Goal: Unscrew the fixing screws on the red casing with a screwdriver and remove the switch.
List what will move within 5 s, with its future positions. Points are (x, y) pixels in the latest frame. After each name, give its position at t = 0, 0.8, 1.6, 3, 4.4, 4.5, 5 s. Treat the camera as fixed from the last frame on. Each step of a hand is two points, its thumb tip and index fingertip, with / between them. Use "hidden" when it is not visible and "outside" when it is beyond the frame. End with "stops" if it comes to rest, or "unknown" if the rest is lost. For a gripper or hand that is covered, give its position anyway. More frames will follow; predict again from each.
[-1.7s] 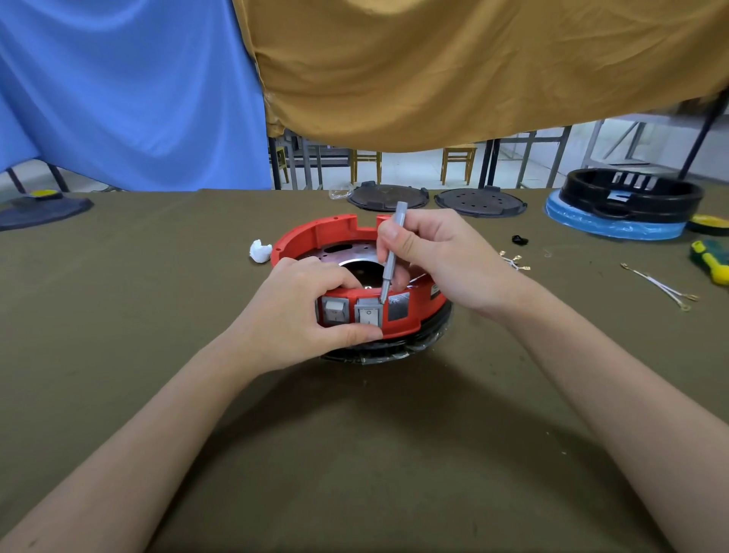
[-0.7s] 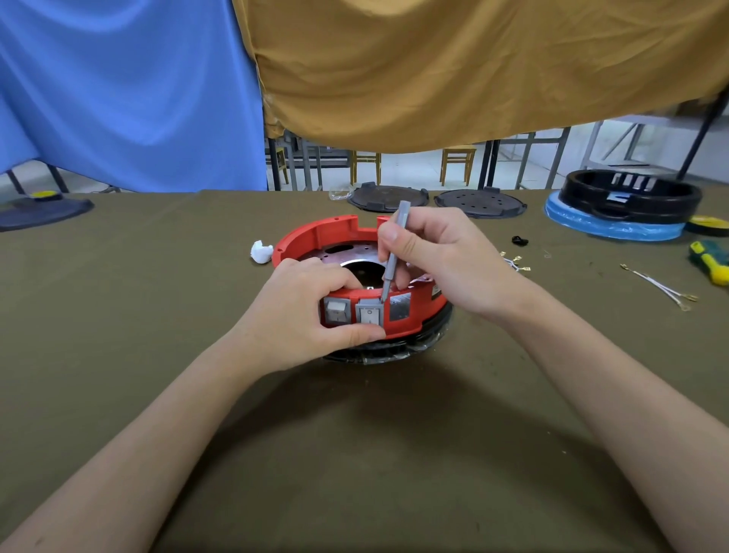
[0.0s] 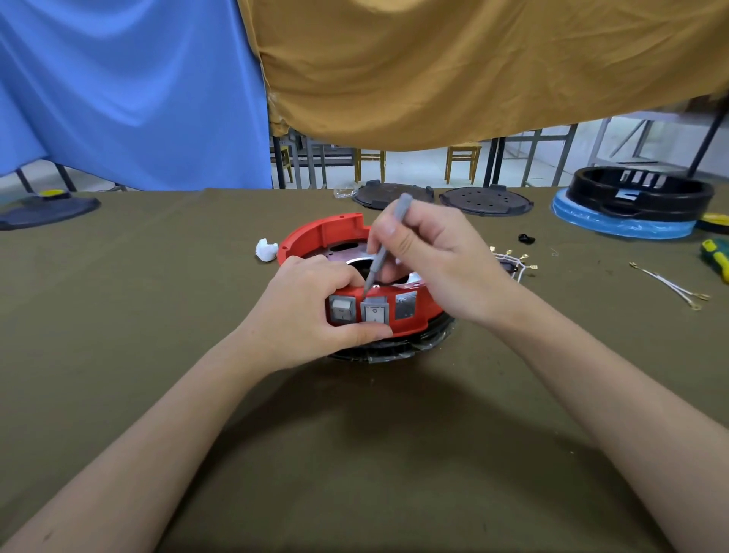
gray metal screwdriver bit: (386, 243) (371, 250) (367, 256) (391, 235) (406, 257) (407, 258) (404, 274)
right hand: (378, 218)/(374, 251) (353, 222)/(360, 260) (348, 233)/(361, 265) (377, 198)/(381, 243) (391, 242)/(391, 269) (393, 238)/(390, 269) (388, 261)/(388, 284)

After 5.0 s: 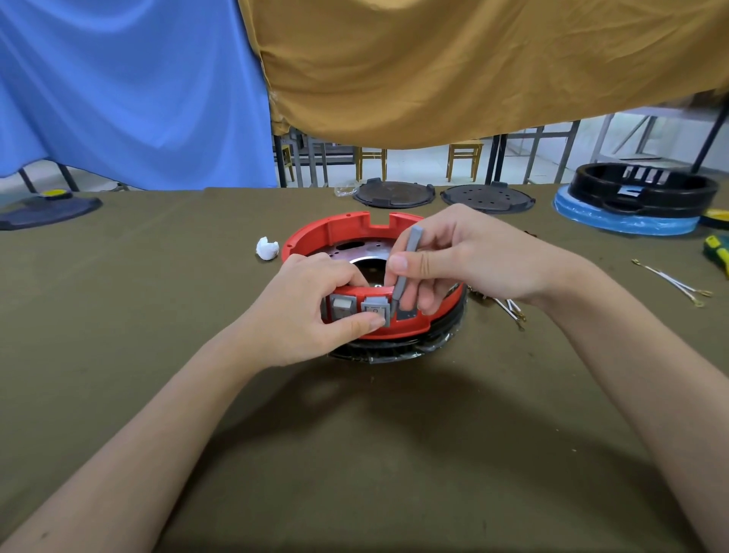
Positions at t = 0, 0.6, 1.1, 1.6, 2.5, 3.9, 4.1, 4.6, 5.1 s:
gray metal screwdriver bit: (404, 271) (409, 270) (378, 254) (360, 264) (367, 254) (415, 271) (416, 267) (410, 274) (412, 268)
left hand: (386, 315)/(365, 309) (385, 314)/(372, 304) (388, 314)/(371, 304) (395, 324)/(396, 289) (400, 330)/(390, 296) (368, 309)/(377, 305) (370, 310)/(379, 306) (372, 310)/(379, 304) (364, 326)/(394, 302)
right hand: (388, 259)/(388, 281) (394, 253)/(392, 284) (363, 241)/(370, 270) (331, 226)/(360, 274) (343, 216)/(363, 266) (400, 266)/(406, 285) (402, 259)/(401, 279) (391, 255)/(393, 286) (391, 249)/(395, 280)

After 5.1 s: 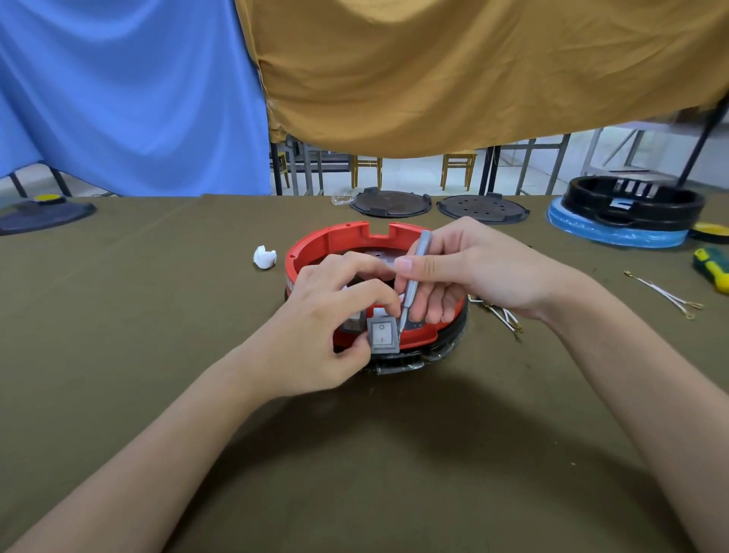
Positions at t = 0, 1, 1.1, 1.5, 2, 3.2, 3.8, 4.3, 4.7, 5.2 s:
round red appliance casing: (376, 294) (379, 292) (379, 291) (329, 281) (334, 281) (365, 287) (365, 290) stops
gray metal screwdriver bit: (413, 280) (437, 224) (478, 203) (503, 245) (539, 231) (422, 242) (411, 253) (394, 256) (398, 255) (380, 264)
gray square switch: (383, 333) (404, 247) (442, 220) (479, 265) (514, 250) (547, 292) stops
left hand: (364, 337)/(395, 314) (376, 311)/(375, 278) (369, 307)/(369, 287) (366, 296)/(353, 285) (347, 303)/(362, 279) (357, 310)/(376, 292) (375, 321)/(380, 288) (381, 331)/(384, 289) (388, 330)/(378, 297) (390, 328)/(374, 314)
right hand: (393, 262)/(396, 291) (393, 255)/(397, 239) (428, 220)/(440, 214) (472, 253)/(480, 265) (515, 232)/(526, 251) (409, 221)/(406, 250) (384, 247)/(397, 266) (368, 236)/(384, 276) (379, 244)/(382, 268) (355, 251)/(366, 280)

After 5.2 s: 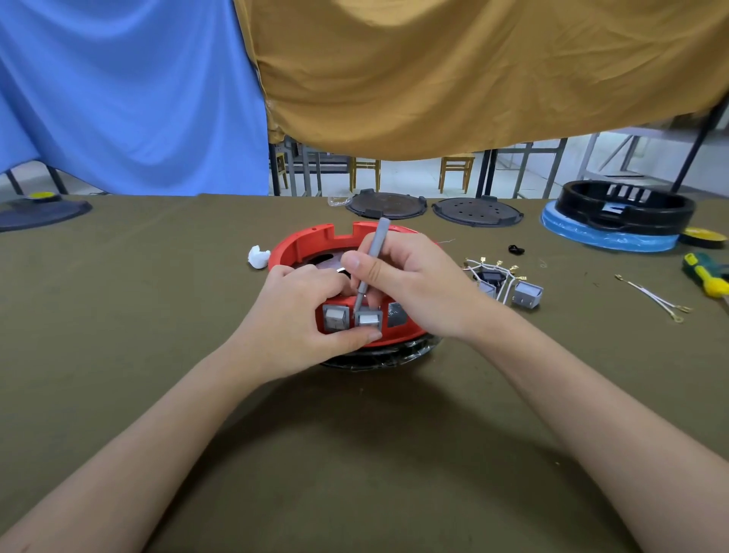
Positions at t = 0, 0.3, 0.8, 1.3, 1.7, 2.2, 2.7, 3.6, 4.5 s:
gray metal screwdriver bit: (370, 265) (357, 272) (362, 268) (369, 263) (354, 267) (372, 268) (351, 269) (409, 262) (405, 279)
gray square switch: (368, 319) (368, 319) (368, 319) (368, 319) (368, 319) (368, 319) (368, 319) (385, 320) (384, 318)
left hand: (379, 329)/(364, 315) (383, 332)/(383, 305) (384, 328)/(374, 300) (387, 330)/(369, 309) (386, 333)/(373, 301) (389, 331)/(375, 304) (389, 333)/(375, 303) (385, 333)/(361, 317) (382, 331)/(359, 314)
right hand: (345, 251)/(356, 280) (329, 245)/(351, 290) (336, 257)/(351, 288) (344, 250)/(359, 286) (324, 250)/(352, 289) (349, 257)/(361, 289) (321, 248)/(350, 290) (387, 265)/(398, 282) (384, 280)/(390, 292)

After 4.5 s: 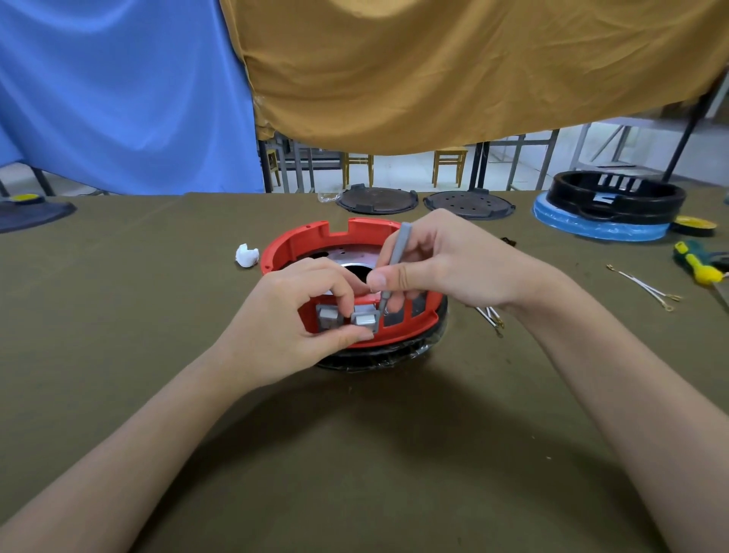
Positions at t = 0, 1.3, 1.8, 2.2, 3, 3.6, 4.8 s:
gray metal screwdriver bit: (391, 275) (386, 269) (396, 249) (388, 268) (364, 269) (346, 272) (343, 278)
left hand: (368, 329)/(344, 312) (367, 329)/(343, 312) (366, 329)/(346, 311) (366, 330)/(346, 312) (373, 335)/(357, 286) (375, 329)/(362, 288) (380, 331)/(366, 294)
right hand: (370, 276)/(377, 288) (362, 262)/(376, 292) (371, 249)/(381, 273) (366, 263)/(375, 295) (341, 264)/(353, 285) (318, 257)/(341, 289) (314, 264)/(332, 292)

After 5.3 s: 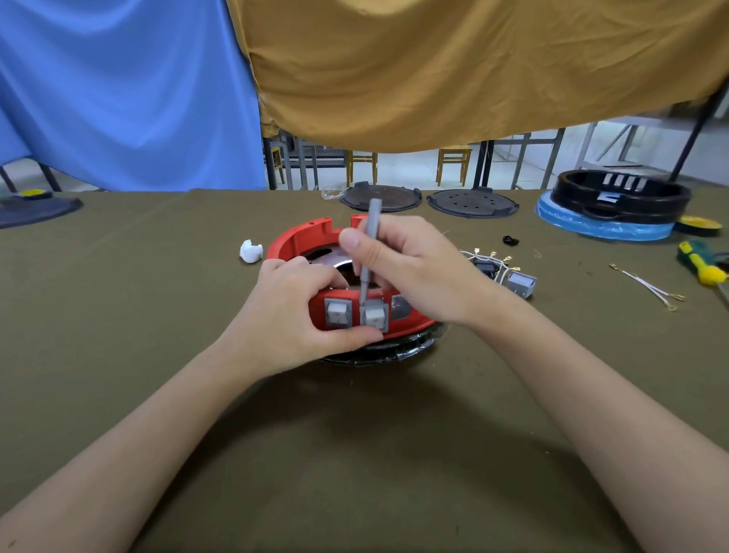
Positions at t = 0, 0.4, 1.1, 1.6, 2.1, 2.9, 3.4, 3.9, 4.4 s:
gray metal screwdriver bit: (368, 251) (405, 258) (400, 263) (406, 249) (402, 245) (406, 218) (410, 217) (389, 270) (411, 240)
gray square switch: (375, 316) (374, 315) (370, 318) (372, 317) (400, 390) (345, 241) (369, 224) (359, 254) (361, 254)
left hand: (378, 330)/(353, 304) (379, 333)/(350, 307) (377, 332)/(373, 299) (372, 312)/(370, 300) (385, 345)/(379, 329) (345, 253)/(359, 229) (296, 226)/(348, 262) (346, 260)/(354, 238) (346, 268)/(359, 236)
right hand: (343, 231)/(361, 271) (376, 258)/(394, 278) (372, 255)/(386, 284) (378, 229)/(389, 266) (378, 219)/(389, 258) (360, 243)/(359, 214) (363, 237)/(359, 228) (345, 281)/(364, 245) (354, 271)/(344, 234)

